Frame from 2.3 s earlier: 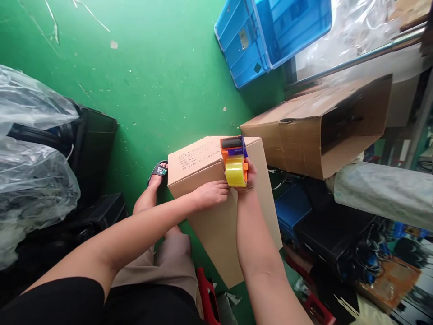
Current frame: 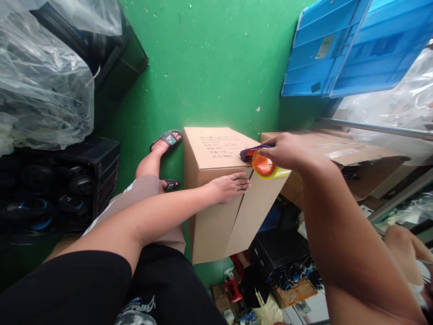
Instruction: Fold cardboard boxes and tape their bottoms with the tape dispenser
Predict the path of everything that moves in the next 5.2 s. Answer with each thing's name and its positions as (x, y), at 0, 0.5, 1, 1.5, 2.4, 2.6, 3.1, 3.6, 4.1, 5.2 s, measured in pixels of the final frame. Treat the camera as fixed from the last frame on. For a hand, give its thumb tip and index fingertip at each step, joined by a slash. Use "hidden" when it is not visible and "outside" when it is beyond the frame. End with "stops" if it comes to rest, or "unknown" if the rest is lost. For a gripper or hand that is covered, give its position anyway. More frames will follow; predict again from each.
orange and blue tape dispenser with yellowish tape roll: (262, 161) (276, 173) (279, 157) (260, 152) (256, 166) (256, 166) (257, 165) (257, 166) (255, 166) (258, 174)
brown cardboard box with printed text: (227, 192) (228, 192) (229, 195) (229, 189) (227, 193) (227, 195) (227, 191) (229, 188) (232, 196) (232, 200)
left hand: (233, 197)/(249, 199) (233, 197)/(248, 200) (233, 197)/(246, 199) (236, 197)/(248, 201) (235, 196)/(244, 196) (236, 196)/(243, 197) (227, 159)/(242, 157) (234, 161)/(247, 162) (227, 168)/(225, 160) (234, 181)/(246, 154)
right hand: (258, 154)/(259, 155) (269, 161)/(266, 161) (280, 146)/(276, 145) (253, 144)/(257, 145) (258, 165)/(261, 156) (258, 163)/(260, 155) (258, 164)/(261, 156) (257, 166)/(261, 158) (256, 165)/(259, 157) (258, 180)/(265, 168)

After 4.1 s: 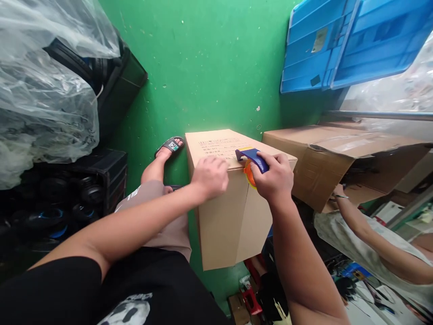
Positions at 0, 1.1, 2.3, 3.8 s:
orange and blue tape dispenser with yellowish tape roll: (252, 164) (256, 172) (259, 180) (261, 180)
brown cardboard box with printed text: (232, 197) (233, 201) (234, 197) (234, 181)
left hand: (224, 169)/(223, 162) (233, 181)/(244, 154) (233, 183)/(237, 158) (236, 170)/(244, 167)
right hand: (252, 164)/(255, 155) (256, 178)/(263, 166) (252, 193)/(267, 183) (257, 192)/(270, 181)

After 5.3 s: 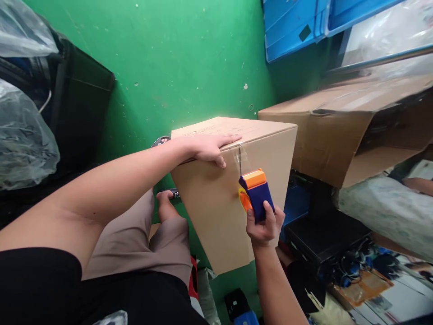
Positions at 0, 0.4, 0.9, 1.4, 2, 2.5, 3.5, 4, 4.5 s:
orange and blue tape dispenser with yellowish tape roll: (255, 194) (250, 186) (255, 188) (254, 187) (284, 148) (393, 16) outside outside hidden
brown cardboard box with printed text: (230, 188) (230, 191) (230, 194) (230, 192) (230, 194) (232, 190) (241, 207) (264, 270) (264, 270)
scrap of clear tape: (240, 160) (236, 153) (237, 155) (237, 155) (250, 108) (277, 8) (351, 303) hidden hidden
left hand: (223, 167)/(242, 136) (220, 165)/(233, 131) (225, 169)/(234, 153) (232, 171)/(244, 155) (236, 172)/(245, 155) (235, 171)/(245, 157) (235, 174)/(246, 149) unknown
right hand: (249, 210)/(264, 201) (248, 203)/(265, 189) (247, 199)/(266, 192) (247, 198)/(265, 191) (273, 163)/(298, 144) (353, 68)/(403, 31) outside outside unknown

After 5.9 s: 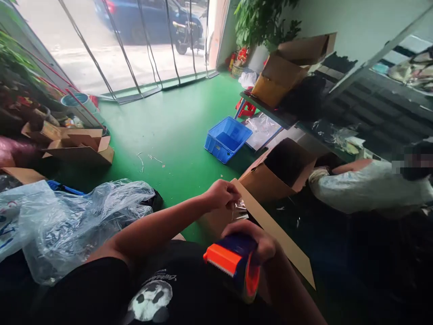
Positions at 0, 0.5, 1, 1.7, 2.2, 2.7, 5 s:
orange and blue tape dispenser with yellowish tape roll: (235, 263) (178, 161) (179, 106) (124, 70) (113, 51) (105, 37) (108, 35)
scrap of clear tape: (237, 207) (142, 162) hidden hidden hidden hidden hidden
left hand: (245, 200)/(239, 201) (143, 159)/(141, 158) (127, 112)/(127, 114) (55, 100)/(65, 107) (62, 70)/(67, 78) (61, 55)/(65, 61) unknown
right hand: (249, 262)/(224, 239) (180, 157)/(174, 160) (176, 102)/(177, 107) (122, 68)/(124, 74) unknown

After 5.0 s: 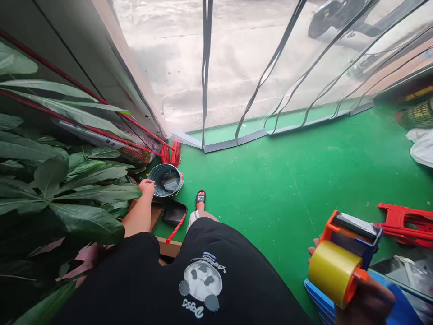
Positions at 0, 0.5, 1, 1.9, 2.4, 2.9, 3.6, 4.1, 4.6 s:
orange and blue tape dispenser with yellowish tape roll: (344, 257) outside outside hidden hidden outside outside outside outside
right hand: (354, 265)/(329, 244) outside outside unknown

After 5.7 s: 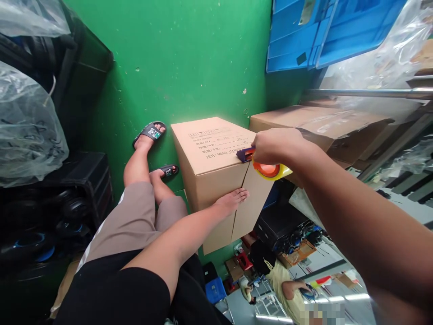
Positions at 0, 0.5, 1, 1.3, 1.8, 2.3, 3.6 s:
orange and blue tape dispenser with yellowish tape roll: (266, 162) (263, 157) (266, 160) (257, 166) (253, 170) stops
brown cardboard box with printed text: (220, 181) (220, 180) (218, 178) (219, 181) (227, 183) (229, 177) (233, 187)
left hand: (179, 149)/(191, 138) (165, 139)/(175, 129) (164, 137)/(170, 131) (163, 138)/(171, 132) (178, 148)/(190, 137) (233, 187)/(241, 182) (222, 189)/(235, 179)
right hand: (248, 159)/(255, 156) (250, 155)/(254, 150) (253, 157)/(259, 153) (258, 168)/(258, 158) (252, 182)/(260, 164) (253, 182)/(262, 164) (249, 183)/(259, 165)

